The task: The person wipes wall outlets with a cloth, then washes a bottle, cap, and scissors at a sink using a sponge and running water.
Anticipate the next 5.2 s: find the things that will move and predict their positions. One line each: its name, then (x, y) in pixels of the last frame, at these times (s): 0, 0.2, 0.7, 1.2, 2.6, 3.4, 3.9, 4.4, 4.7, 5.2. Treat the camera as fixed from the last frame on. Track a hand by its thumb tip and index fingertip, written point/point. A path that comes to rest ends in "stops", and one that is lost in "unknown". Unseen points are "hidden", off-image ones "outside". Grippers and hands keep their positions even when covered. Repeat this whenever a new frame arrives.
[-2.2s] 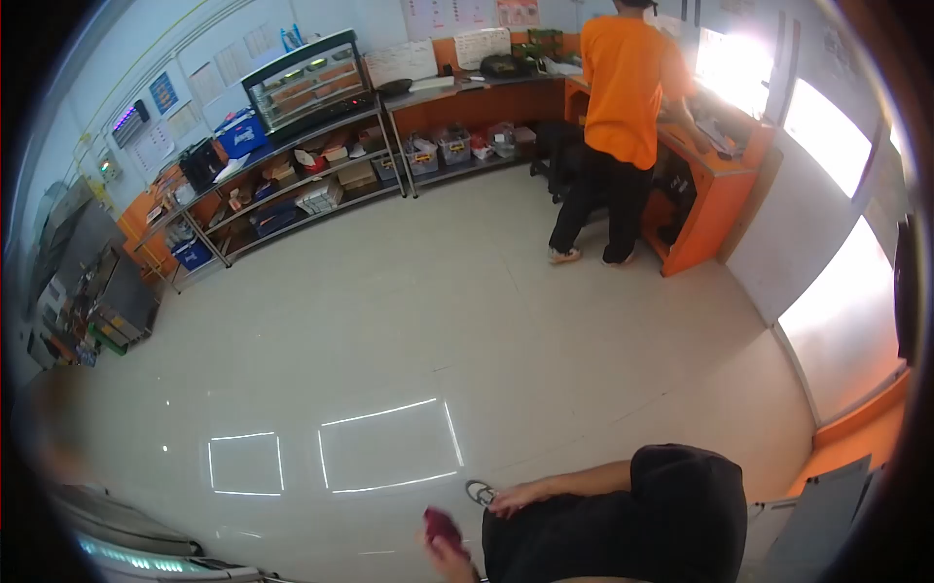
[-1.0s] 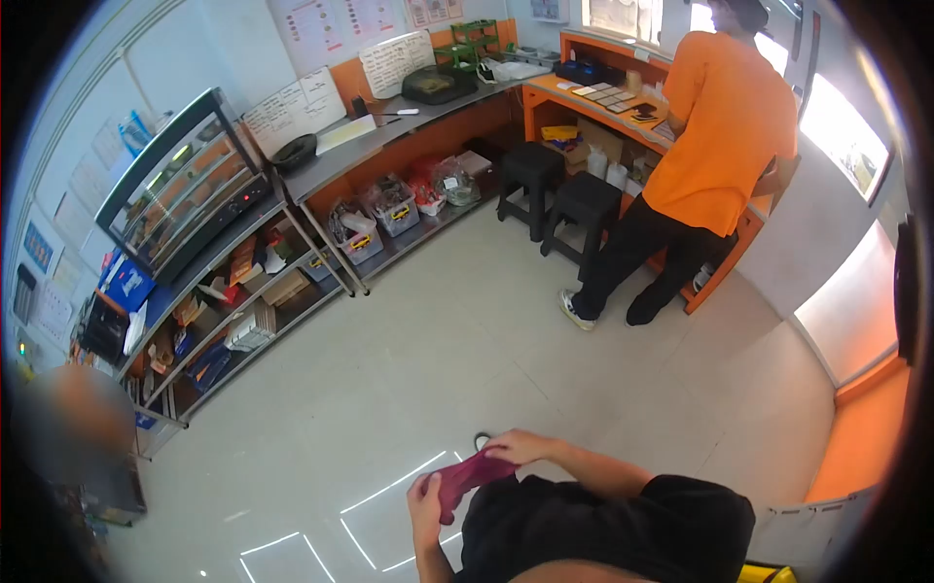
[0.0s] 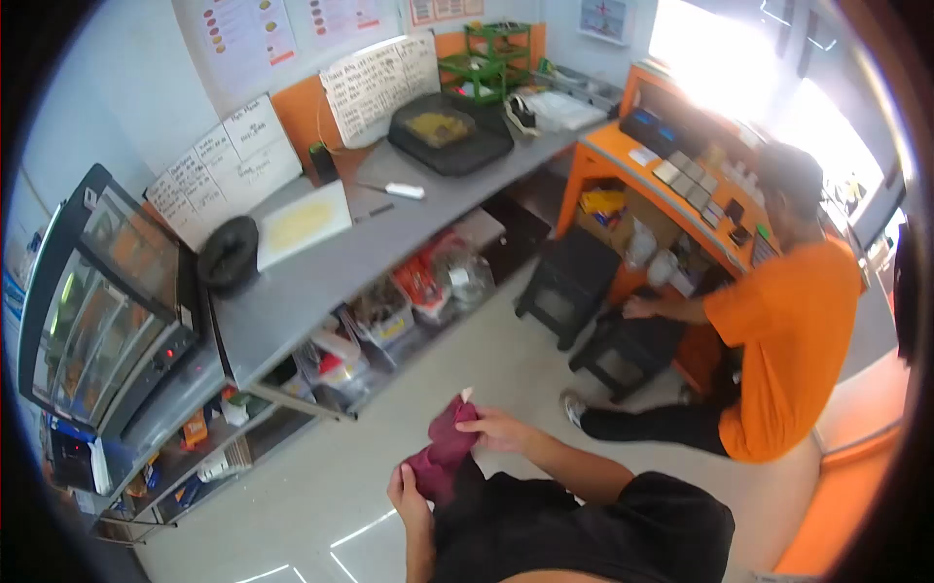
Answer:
maroon cloth: (442, 452) (417, 358) (441, 168) (458, 38) (382, 47) (385, 46) (397, 36) (391, 52) (389, 56) (379, 53)
whiteboard with dense handwriting: (379, 87) (379, 87) (379, 87) (385, 80) (400, 92) (397, 94) (402, 87) (401, 92) stops
left hand: (405, 464)/(420, 461) (378, 362)/(392, 358) (437, 158)/(438, 158) (363, 50)/(358, 47) (367, 61)/(364, 60) stops
right hand: (463, 425)/(452, 416) (441, 331)/(433, 332) (448, 173)/(442, 173) (469, 32)/(463, 32) (394, 52)/(381, 52) (397, 51)/(385, 48) (404, 39)/(398, 36) (383, 52)/(380, 51) (382, 51)/(378, 50) (364, 57)/(360, 55)

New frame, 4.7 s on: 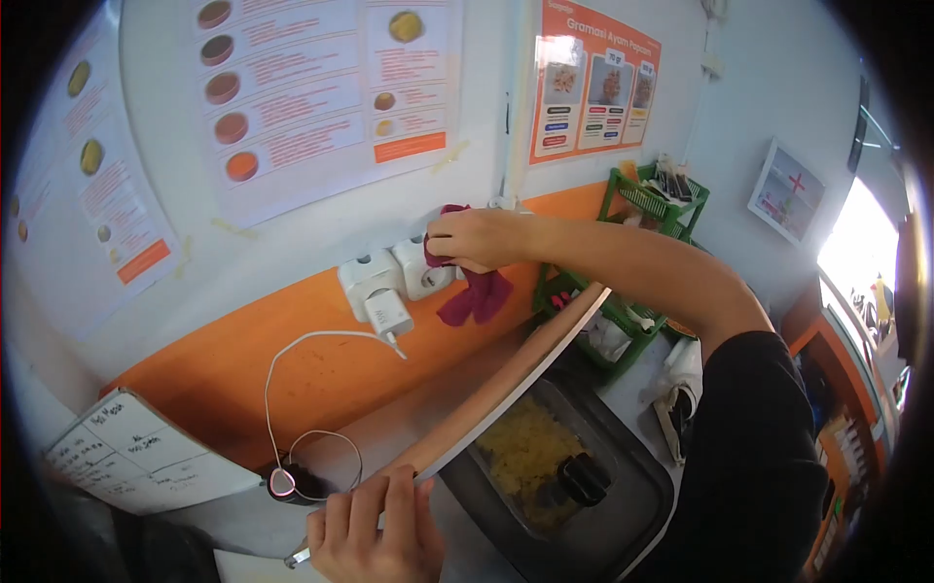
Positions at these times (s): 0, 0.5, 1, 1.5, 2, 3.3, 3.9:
maroon cloth: (470, 289) (444, 293) (427, 312) (399, 324) (402, 321) (567, 247) (563, 262)
whiteboard with dense handwriting: (479, 408) (460, 423) (448, 429) (432, 437) (388, 457) (513, 367) (525, 366)
left hand: (413, 483)/(400, 479) (407, 477)/(395, 471) (410, 477)/(398, 471) (409, 477)/(396, 467) (396, 486)/(382, 476) (404, 470)/(395, 458) (416, 470)/(405, 457)
right hand: (449, 263)/(438, 257) (391, 293)/(379, 287) (378, 302)/(365, 301) (357, 324)/(359, 324) (363, 316)/(363, 310) (528, 221)/(517, 218) (527, 250)/(520, 246)

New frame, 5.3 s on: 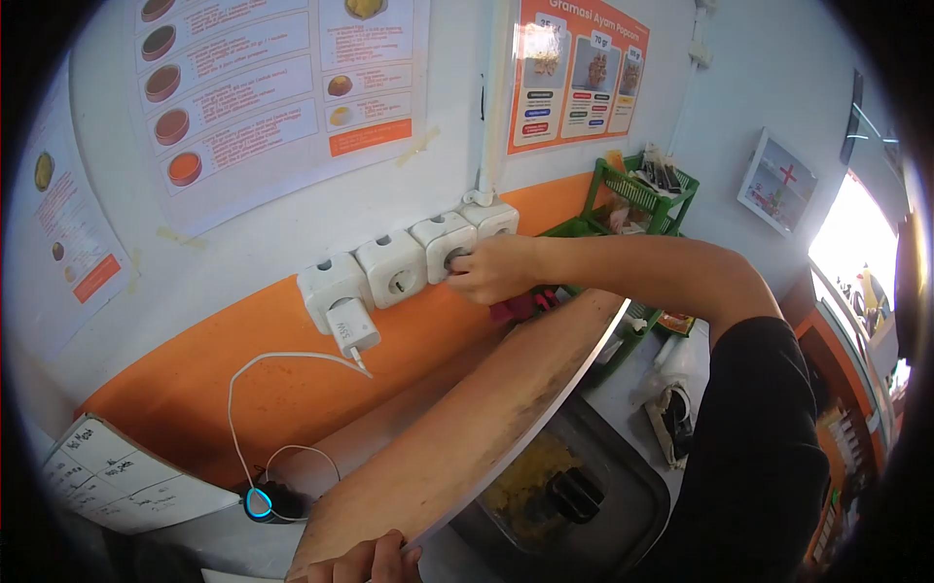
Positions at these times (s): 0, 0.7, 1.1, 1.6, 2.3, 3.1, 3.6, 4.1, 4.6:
maroon cloth: (518, 306) (399, 320) (436, 319) (511, 260) (551, 234) (531, 229) (546, 236) (470, 250) (445, 262)
whiteboard with dense handwriting: (464, 437) (458, 442) (453, 441) (470, 416) (464, 384) (469, 383) (462, 391) (452, 414) (435, 412)
left hand: (404, 547)/(393, 534) (409, 546)/(395, 535) (401, 551)/(388, 540) (400, 547)/(388, 537) (410, 531)/(405, 517) (414, 528)/(407, 517) (416, 537)/(405, 527) (406, 537)/(397, 526) (375, 525)/(363, 519)
right hand: (477, 290)/(479, 283) (400, 295)/(402, 290) (423, 305)/(424, 299) (520, 248)/(515, 240) (528, 192)/(524, 188) (504, 191)/(506, 184) (506, 205)/(498, 200) (410, 222)/(402, 218) (442, 235)/(415, 229)

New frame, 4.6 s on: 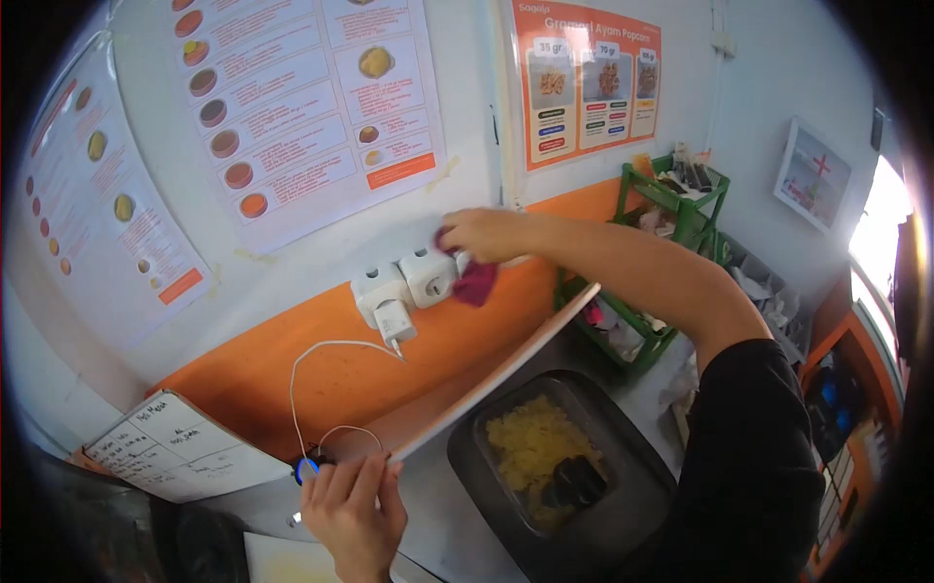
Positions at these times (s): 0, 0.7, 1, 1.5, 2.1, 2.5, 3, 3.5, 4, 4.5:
maroon cloth: (471, 277) (594, 163) (641, 235) (690, 362) outside hidden hidden hidden hidden hidden
whiteboard with dense handwriting: (467, 401) (441, 356) (434, 354) (442, 358) (432, 352) stops
left hand: (388, 466)/(380, 460) (344, 372)/(340, 368) (334, 362)/(329, 349) (330, 403)/(316, 380) unknown
right hand: (468, 255)/(447, 251) (625, 122)/(606, 99) (664, 184)/(654, 162) (722, 312)/(717, 292) outside unknown

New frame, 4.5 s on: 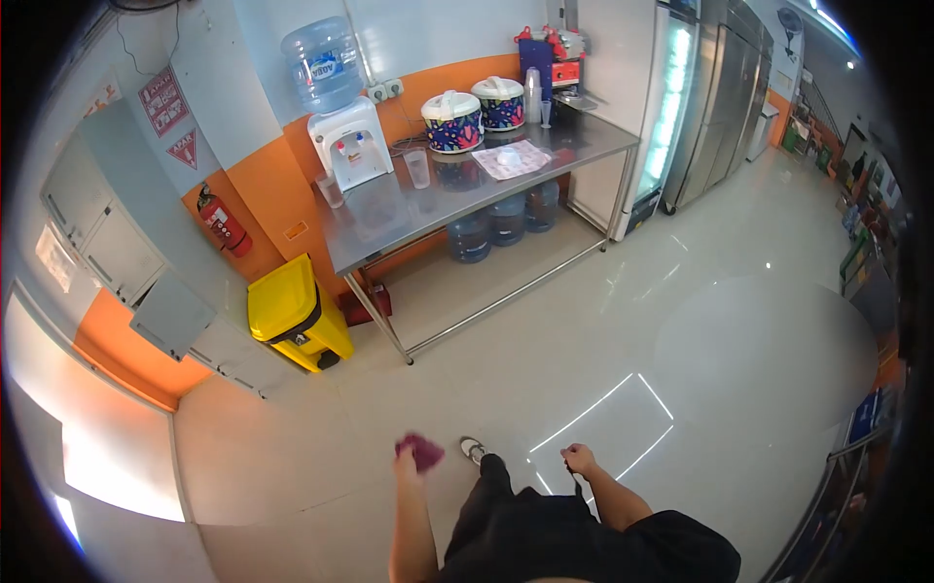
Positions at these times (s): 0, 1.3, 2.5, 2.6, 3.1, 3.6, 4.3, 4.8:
translucent bottle: hidden hidden hidden hidden (172, 542) outside (636, 552) (752, 342)
blue bottle cap: hidden hidden hidden hidden (162, 529) outside (649, 573) (767, 340)
left hand: (411, 445)/(409, 438) (341, 534)/(354, 534) unknown
right hand: (560, 450)/(563, 457) (274, 446)/(284, 441) outside/(239, 580) outside outside outside (640, 567)/(652, 568) (764, 354)/(767, 331)

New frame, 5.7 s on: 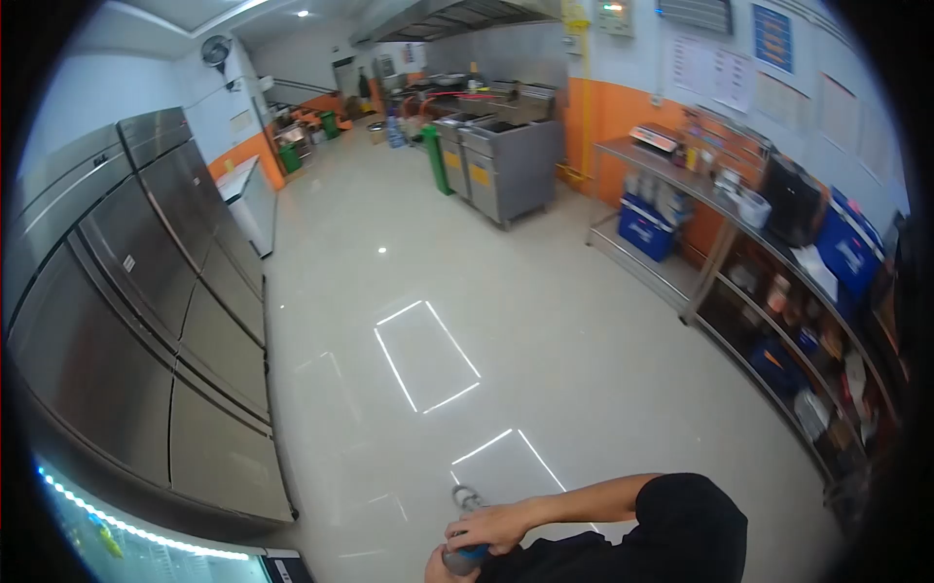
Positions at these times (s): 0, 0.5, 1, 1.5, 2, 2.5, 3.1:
translucent bottle: (458, 564) (373, 296) (325, 218) (324, 174) (299, 178) (300, 162) (298, 171)
blue bottle cap: (467, 554) (396, 283) (328, 207) (328, 164) (314, 145) stops
left hand: (478, 562)/(453, 547) (385, 317)/(383, 294) (334, 227)/(330, 224) (324, 184)/(332, 180) (303, 177)/(301, 178) (304, 161)/(301, 161) (304, 169)/(298, 173)
right hand: (488, 556)/(456, 546) (386, 289)/(394, 279) (335, 209)/(323, 207) (330, 167)/(324, 163) (314, 147)/(311, 144) (358, 182)/(359, 183) (320, 140)/(320, 141)

